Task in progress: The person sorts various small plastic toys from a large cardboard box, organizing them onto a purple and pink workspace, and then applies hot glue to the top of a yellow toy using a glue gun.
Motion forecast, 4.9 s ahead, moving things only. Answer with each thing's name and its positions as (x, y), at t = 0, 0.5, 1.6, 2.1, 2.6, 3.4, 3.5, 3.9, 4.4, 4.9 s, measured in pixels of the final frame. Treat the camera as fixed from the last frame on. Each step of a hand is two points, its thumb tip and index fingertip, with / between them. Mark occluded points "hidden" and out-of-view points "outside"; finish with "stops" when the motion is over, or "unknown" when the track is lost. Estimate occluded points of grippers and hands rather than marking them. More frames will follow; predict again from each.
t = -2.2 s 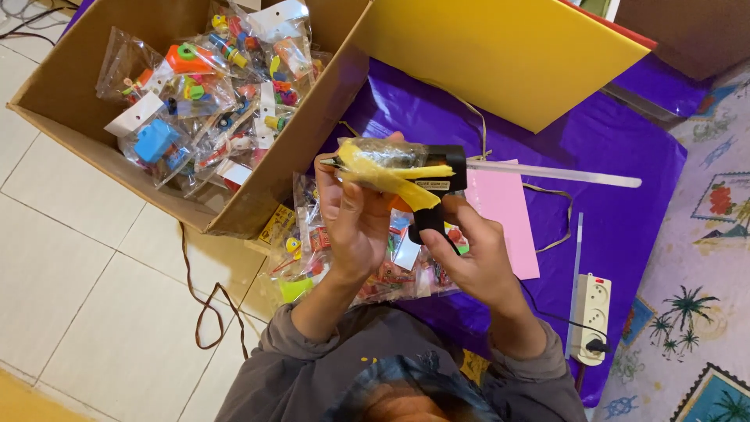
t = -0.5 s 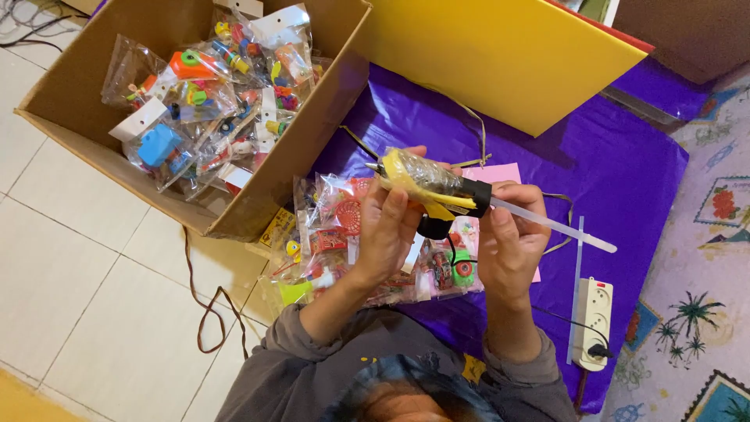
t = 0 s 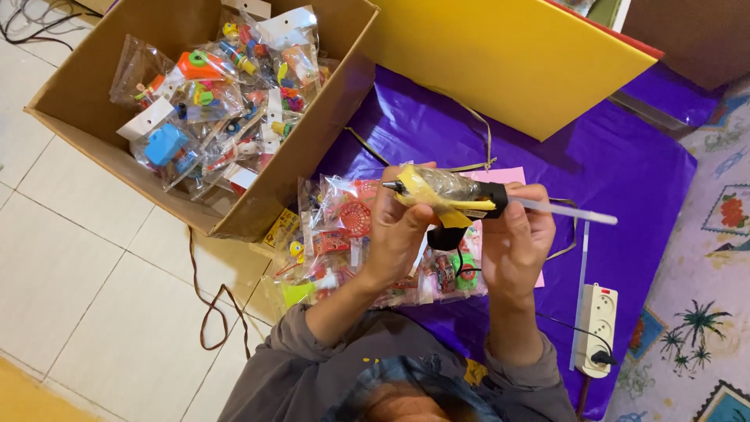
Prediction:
black hot glue gun with yellow tape: (451, 197) (437, 190) (452, 185) (440, 184) (444, 188) (443, 176) (433, 178) (373, 175) (388, 205) (571, 123)
left hand: (429, 212)/(424, 176) (409, 177)/(414, 163) (409, 212)/(413, 165) (411, 205)/(408, 163) (412, 206)/(411, 165) (440, 223)/(435, 204) (441, 221)/(428, 195) (379, 204)/(386, 193) (398, 262)/(393, 206) (438, 228)/(457, 201)
right hand: (513, 203)/(508, 200) (494, 197)/(467, 175) (442, 207)/(479, 189) (430, 205)/(463, 193) (435, 205)/(472, 186) (450, 201)/(458, 154) (446, 205)/(448, 159) (453, 220)/(447, 183) (450, 190)/(462, 193) (492, 169)/(545, 129)

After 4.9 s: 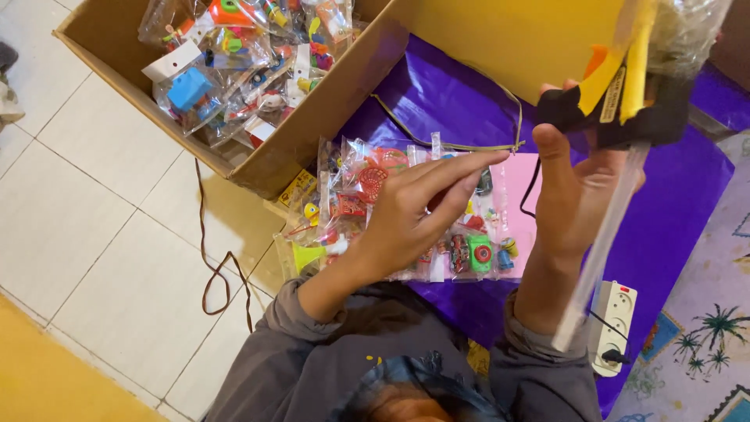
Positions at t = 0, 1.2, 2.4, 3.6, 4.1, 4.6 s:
black hot glue gun with yellow tape: (633, 76) (555, 84) (507, 129) (498, 164) (495, 160) (481, 174)
left hand: (474, 181)/(500, 152) (501, 160)/(511, 149) (477, 188)/(479, 175) (462, 228)/(474, 193) (459, 229)/(470, 191) (464, 211)/(449, 182)
right hand: (537, 126)/(602, 83) (521, 153)/(501, 137) (476, 203)/(490, 160) (466, 230)/(495, 173) (462, 230)/(485, 174) (462, 240)/(473, 184)

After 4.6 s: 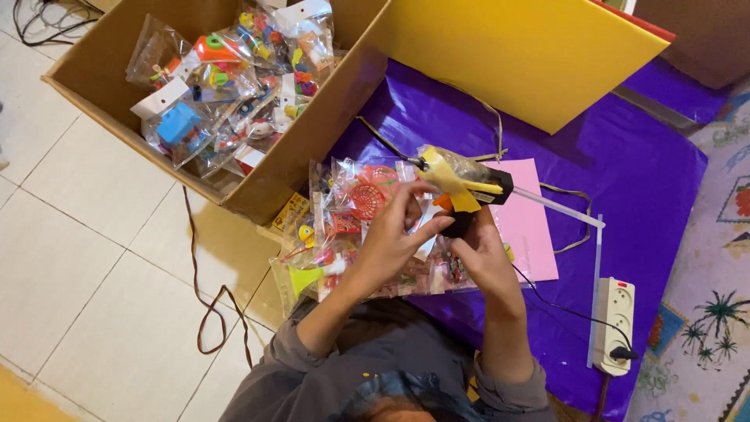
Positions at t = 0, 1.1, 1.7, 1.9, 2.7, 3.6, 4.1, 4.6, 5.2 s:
black hot glue gun with yellow tape: (463, 185) (432, 211) (428, 209) (439, 219) (442, 215) (418, 199) (362, 154) (417, 185) (437, 210)
left hand: (447, 221)/(431, 194) (423, 231)/(411, 199) (410, 219)/(406, 204) (422, 228)/(417, 205) (425, 225)/(426, 200) (386, 205)/(392, 183) (318, 175)/(337, 157) (372, 189)/(386, 179) (405, 208)/(413, 197)
right hand: (451, 250)/(456, 195) (410, 244)/(423, 253) (412, 245)/(422, 236) (420, 247)/(426, 228) (420, 241)/(432, 229) (418, 244)/(425, 216) (464, 224)/(461, 216) (457, 248)/(458, 205) (425, 243)/(426, 222)

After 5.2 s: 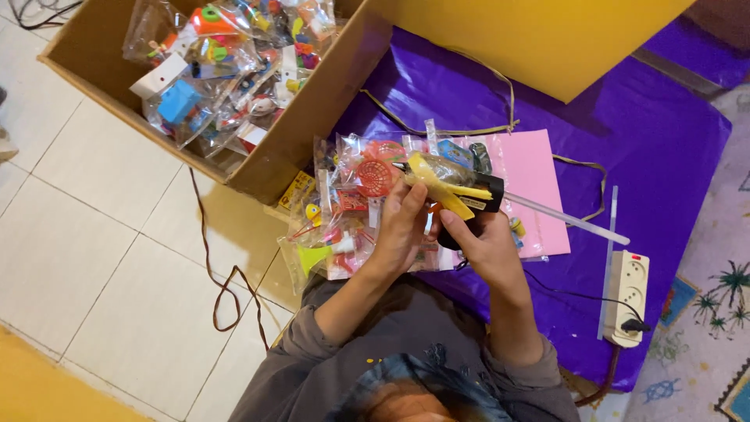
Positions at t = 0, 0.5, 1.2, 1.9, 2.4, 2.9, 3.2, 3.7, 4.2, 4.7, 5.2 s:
black hot glue gun with yellow tape: (455, 190) (455, 184) (458, 190) (452, 194) (471, 179) (498, 179) (505, 186) (675, 255) (582, 244) (559, 228) (555, 233)
left hand: (422, 189)/(429, 177) (427, 177)/(433, 176) (429, 180)/(434, 175) (431, 186)/(431, 177) (437, 180)/(439, 164) (405, 164)/(419, 185) (432, 178)/(434, 188) (441, 210)/(444, 193) (450, 253)/(456, 222) (501, 244)/(507, 224) (497, 242)/(505, 219)
right hand: (442, 224)/(441, 202) (441, 210)/(440, 193) (426, 215)/(431, 205) (424, 216)/(427, 205) (430, 193)/(437, 190) (487, 196)/(468, 211) (496, 203)/(477, 215) (644, 257)/(666, 254) (561, 249)/(571, 255) (539, 226)/(536, 226) (534, 237)/(535, 238)

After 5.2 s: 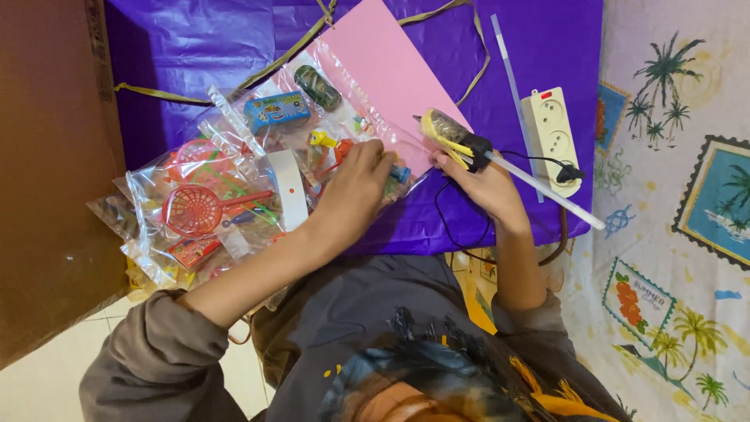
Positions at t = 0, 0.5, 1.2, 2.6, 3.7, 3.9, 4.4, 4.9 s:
black hot glue gun with yellow tape: (456, 141) (456, 151) (438, 149) (434, 149) (437, 152) (436, 152) (437, 154) (450, 150)
clear packet with small yellow and blue toy: (398, 171) (370, 165) (368, 169) (368, 170) (369, 169) (368, 170) (370, 171) (383, 165)
left hand: (396, 188)/(391, 157) (375, 183)/(360, 165) (371, 201)/(361, 177) (374, 203)/(361, 179) (374, 202)/(361, 179) (374, 201)/(361, 179) (378, 185)/(364, 164) (383, 173)/(374, 154)
right hand: (433, 162)/(437, 155) (435, 169)/(431, 171) (426, 173)/(439, 188) (425, 168)/(432, 165) (429, 168)/(440, 165) (429, 167)/(439, 166) (428, 169)/(441, 169) (435, 168)/(441, 173)

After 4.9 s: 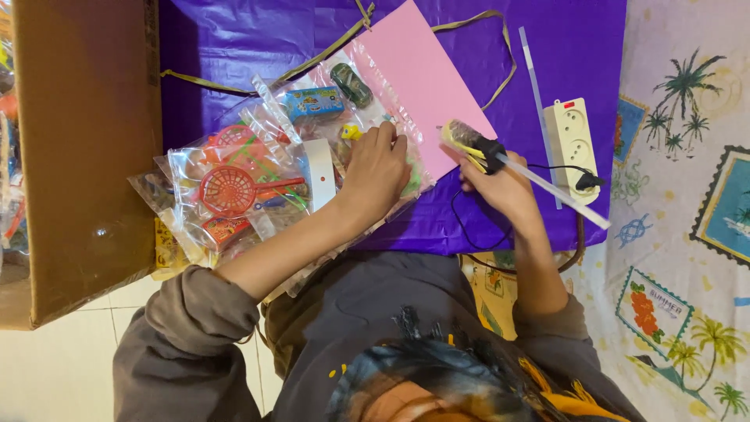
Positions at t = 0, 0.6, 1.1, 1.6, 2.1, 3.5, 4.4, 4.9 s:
black hot glue gun with yellow tape: (473, 148) (479, 139) (477, 136) (472, 146) (476, 137) (500, 123) (495, 123) (511, 123)
clear packet with small yellow and blue toy: (408, 158) (430, 163) (434, 162) stops
left hand: (407, 166)/(400, 147) (432, 151)/(420, 131) (435, 147)/(418, 128) (426, 157)/(415, 138) (436, 158)/(425, 142) (439, 152)/(426, 138) (441, 156)/(426, 143) (452, 154)/(426, 132)
right hand: (458, 165)/(462, 171) (455, 165)/(461, 159) (455, 159)/(464, 153) (453, 162)/(465, 158) (447, 150)/(452, 152) (476, 143)/(471, 142) (470, 144)/(465, 145) (484, 143)/(476, 137)

